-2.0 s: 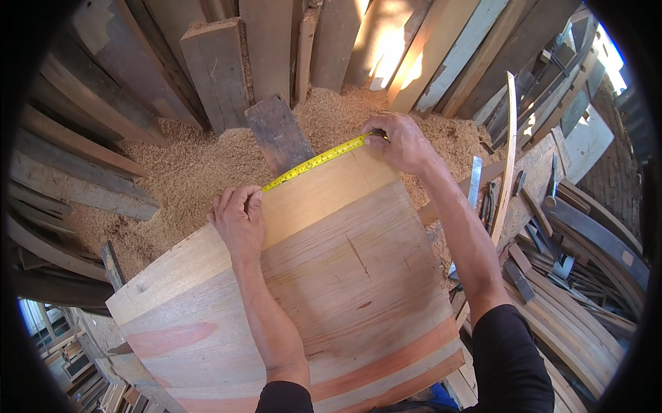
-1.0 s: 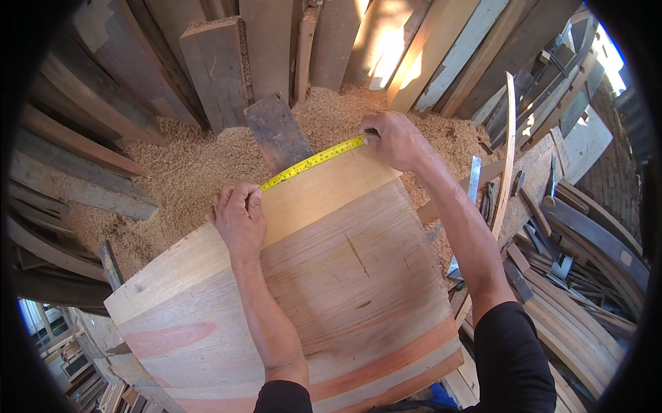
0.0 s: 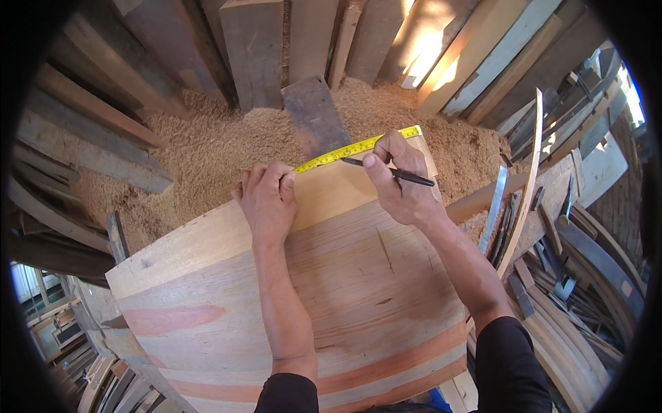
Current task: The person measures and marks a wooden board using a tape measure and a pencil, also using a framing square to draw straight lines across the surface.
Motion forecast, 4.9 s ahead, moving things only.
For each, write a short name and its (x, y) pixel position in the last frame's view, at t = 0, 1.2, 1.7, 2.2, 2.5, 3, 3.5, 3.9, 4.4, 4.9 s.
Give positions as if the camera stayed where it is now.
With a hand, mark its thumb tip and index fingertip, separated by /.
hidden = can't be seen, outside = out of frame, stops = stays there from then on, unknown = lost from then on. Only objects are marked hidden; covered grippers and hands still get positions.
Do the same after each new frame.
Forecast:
yellow tape measure: (354, 149) (358, 146) (357, 147) (343, 153) (357, 147) (355, 148) (467, 122) (458, 125) (438, 202) (431, 267)
black pencil: (391, 171) (380, 181) (382, 179) (399, 171) (451, 135) (438, 147) (479, 151) (471, 151) (436, 235) (431, 297)
left hand: (290, 176)/(288, 176) (291, 176)/(288, 176) (292, 175)/(290, 177) (290, 176)/(289, 176) (286, 178)/(286, 175) (283, 179)/(283, 176) (284, 177)/(283, 176) (285, 177)/(283, 175) (301, 183)/(299, 181) (382, 283)/(379, 280)
right hand: (365, 166)/(376, 163) (349, 167)/(347, 163) (349, 167)/(347, 163) (350, 164)/(350, 160) (436, 113)/(438, 111) (416, 133)/(404, 133) (459, 127)/(479, 114) (452, 131)/(470, 115) (432, 218)/(458, 189) (434, 276)/(450, 250)

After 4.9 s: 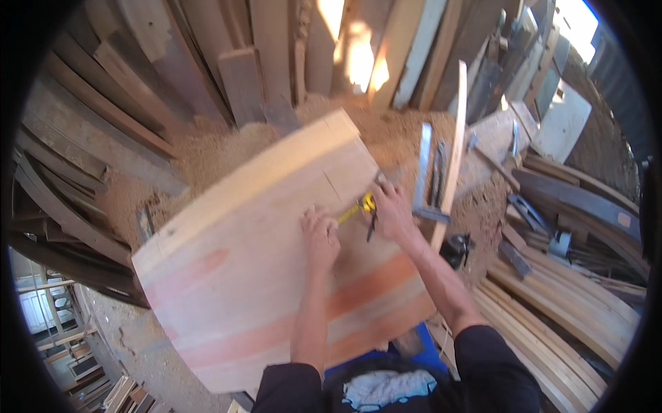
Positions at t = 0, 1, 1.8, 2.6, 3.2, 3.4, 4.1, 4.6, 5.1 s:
yellow tape measure: (366, 203) (424, 290) (408, 306) (408, 307) (407, 306) (407, 305) (403, 305) (412, 301) (411, 302)
black pencil: (371, 225) hidden (424, 289) (418, 288) (417, 285) (417, 284) (445, 304) (419, 330) (417, 328)
left hand: (334, 225)/(332, 223) (364, 331)/(365, 330) (364, 334)/(364, 333) stops
right hand: (370, 209)/(372, 184) (440, 283)/(435, 274) (429, 297)/(428, 287) (428, 298)/(428, 287) (427, 297)/(429, 286) (427, 297)/(428, 285) (428, 306)/(428, 301) (404, 328)/(405, 325) (402, 326)/(403, 323)

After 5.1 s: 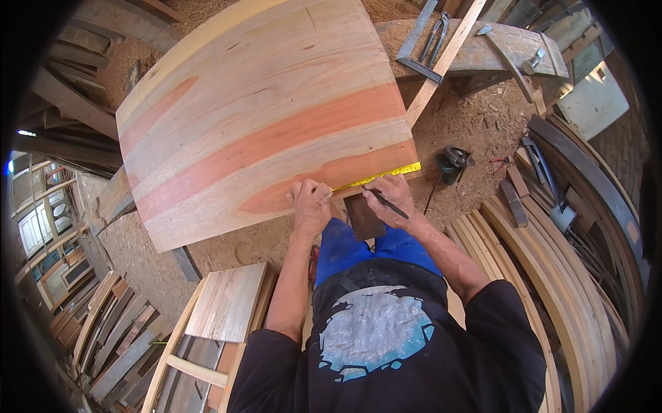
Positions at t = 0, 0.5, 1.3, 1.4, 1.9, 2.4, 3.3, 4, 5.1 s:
yellow tape measure: (389, 173) (393, 173) (397, 172) (398, 171) (389, 175) (397, 190) (261, 156) stops
black pencil: (387, 203) (386, 202) (440, 163) (433, 168) (424, 188) (410, 216) (434, 87) hidden hidden
metal framing square: (412, 36) (412, 36) (412, 36) (412, 36) (412, 36) (412, 36) (412, 36) (434, 35) (336, 144)
left hand: (328, 196)/(328, 196) (327, 197)/(328, 196) (326, 196)/(327, 196) (326, 196)/(327, 195) (326, 197)/(327, 195) (318, 186)/(313, 181) (317, 130)/(302, 101) (319, 118)/(301, 92) (331, 212)/(352, 181)
right hand: (369, 194)/(371, 190) (369, 194)/(371, 190) (436, 157)/(436, 139) (436, 162)/(432, 140) (411, 167)/(404, 157) (402, 204)/(405, 184) (432, 98)/(443, 86) (438, 66)/(445, 65) (342, 202)/(340, 201)

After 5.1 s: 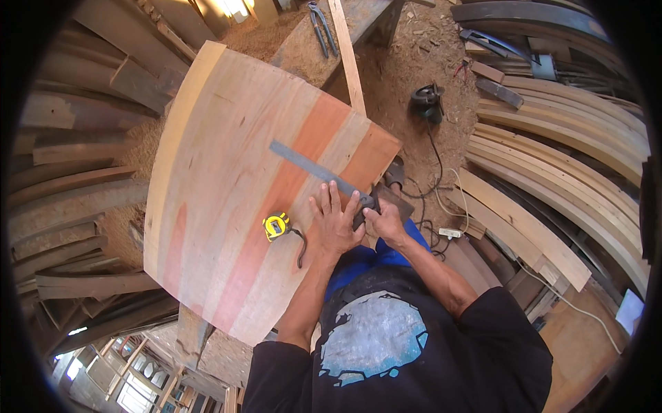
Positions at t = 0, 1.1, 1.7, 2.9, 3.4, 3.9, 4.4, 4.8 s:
black pencil: hidden hidden (393, 199) (407, 93) (287, 128) (264, 116) (229, 117) (228, 115)
metal framing square: (323, 173) (324, 170) (324, 170) (245, 155) (220, 143) (221, 115) (211, 103) (210, 102)
left hand: (362, 225)/(357, 190) (364, 223)/(361, 189) (363, 222)/(360, 189) (215, 193)/(212, 184) (182, 145)/(175, 133) (183, 114)/(179, 102) (201, 112)/(196, 98) (202, 112)/(197, 97)
right hand: (364, 210)/(362, 210) (393, 194)/(395, 192) (382, 198)/(379, 192) (405, 96)/(406, 102) (292, 133)/(296, 129) (265, 123)/(267, 117) (234, 124)/(231, 111) (233, 119)/(231, 108)

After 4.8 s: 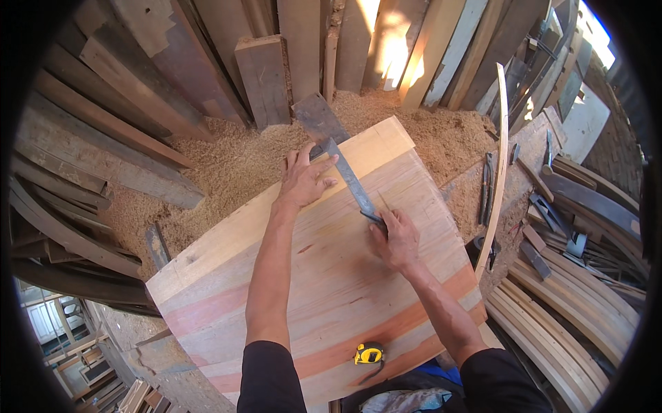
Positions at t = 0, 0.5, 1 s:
black pencil: (372, 219) (374, 215) (381, 173)
right hand: (376, 228)/(380, 214) (377, 225)/(380, 215) (375, 174)/(375, 167)

